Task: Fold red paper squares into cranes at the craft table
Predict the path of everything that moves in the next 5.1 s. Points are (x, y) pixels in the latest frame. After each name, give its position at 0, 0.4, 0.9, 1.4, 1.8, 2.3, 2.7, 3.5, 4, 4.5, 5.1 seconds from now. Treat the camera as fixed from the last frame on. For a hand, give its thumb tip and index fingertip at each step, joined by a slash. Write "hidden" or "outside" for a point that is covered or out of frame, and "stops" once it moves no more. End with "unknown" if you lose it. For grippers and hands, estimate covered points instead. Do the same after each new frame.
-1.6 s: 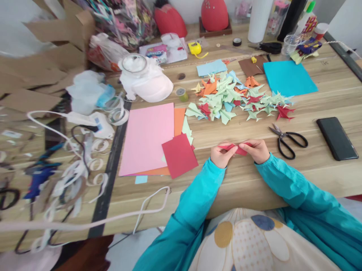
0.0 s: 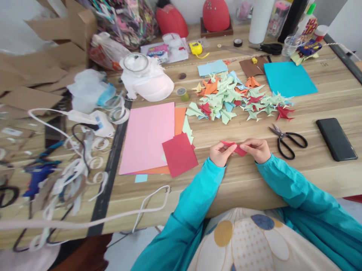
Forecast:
folded red paper crane: (238, 149) (237, 149) (237, 147) (237, 146) (238, 143) (240, 140) (245, 148) (245, 155) (249, 147) (247, 147) (231, 142)
left hand: (237, 146)/(235, 146) (241, 148)/(238, 150) (242, 149)/(240, 153) (244, 150)/(242, 156) (244, 149)/(239, 156) (243, 149)/(240, 155) (245, 157)/(241, 162) (241, 151)/(240, 160) (241, 153)/(242, 161) (245, 150)/(242, 153) (235, 145)/(233, 140)
right hand: (240, 148)/(240, 149) (241, 146)/(241, 149) (241, 145)/(242, 147) (242, 143)/(242, 146) (243, 141)/(244, 143) (245, 139)/(245, 140) (243, 142)/(240, 139) (242, 143)/(244, 146) (250, 133)/(250, 135) (247, 136)/(246, 138) (239, 149)/(241, 150)

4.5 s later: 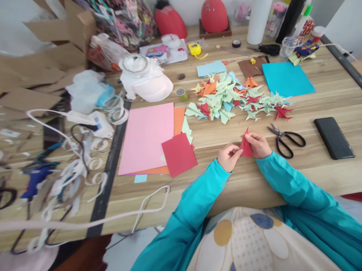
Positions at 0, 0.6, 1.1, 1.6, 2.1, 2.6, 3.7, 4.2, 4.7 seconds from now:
folded red paper crane: (246, 146) (230, 142) (232, 147) (234, 151) (239, 147) (241, 145) (241, 141) (239, 141) (239, 143)
left hand: (244, 149)/(241, 152) (234, 145)/(232, 139) (234, 145)/(232, 144) (234, 145)/(235, 148) (232, 143)/(236, 146) (237, 146)/(235, 151) (234, 145)/(234, 140) (236, 147)/(234, 145) (237, 149)/(235, 147)
right hand: (246, 135)/(244, 138) (238, 148)/(240, 149) (239, 148)/(239, 148) (237, 150)/(239, 149) (236, 151)/(238, 149) (237, 149)/(238, 147) (241, 147)/(239, 133) (241, 148)/(241, 137) (238, 152)/(237, 146)

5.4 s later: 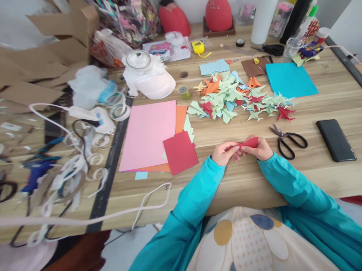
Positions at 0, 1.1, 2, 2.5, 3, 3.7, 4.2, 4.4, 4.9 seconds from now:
left hand: (241, 148)/(240, 147) (240, 148)/(240, 144) (240, 149)/(239, 145) (240, 148)/(240, 145) (237, 148)/(240, 145) (236, 147)/(240, 144) stops
right hand: (241, 149)/(243, 152) (242, 148)/(242, 144) (241, 148)/(243, 146) (242, 147)/(242, 144) stops

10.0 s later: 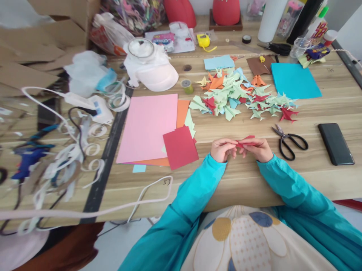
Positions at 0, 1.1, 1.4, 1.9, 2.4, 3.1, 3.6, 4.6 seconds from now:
folded red paper crane: (244, 142) (251, 158) (247, 159) (246, 156) stops
left hand: (235, 145)/(237, 144) (243, 157)/(244, 158) (244, 155)/(244, 146) (245, 147)/(241, 151) (246, 148)/(240, 151) (244, 144)/(241, 152) (243, 144)/(241, 152) (246, 148)/(242, 152)
right hand: (244, 147)/(239, 143) (243, 159)/(240, 148) (242, 160)/(240, 157) (241, 153)/(241, 153) stops

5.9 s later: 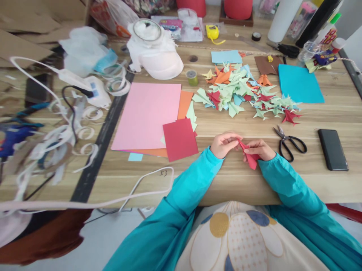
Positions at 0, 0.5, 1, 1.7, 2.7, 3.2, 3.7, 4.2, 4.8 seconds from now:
left hand: (242, 142)/(242, 139) (241, 144)/(241, 142) (239, 139)/(240, 140) (243, 140)/(239, 144) (240, 135)/(239, 143) (248, 143)/(241, 149) (246, 141)/(243, 150) (247, 143)/(240, 146) (244, 139)/(240, 147)

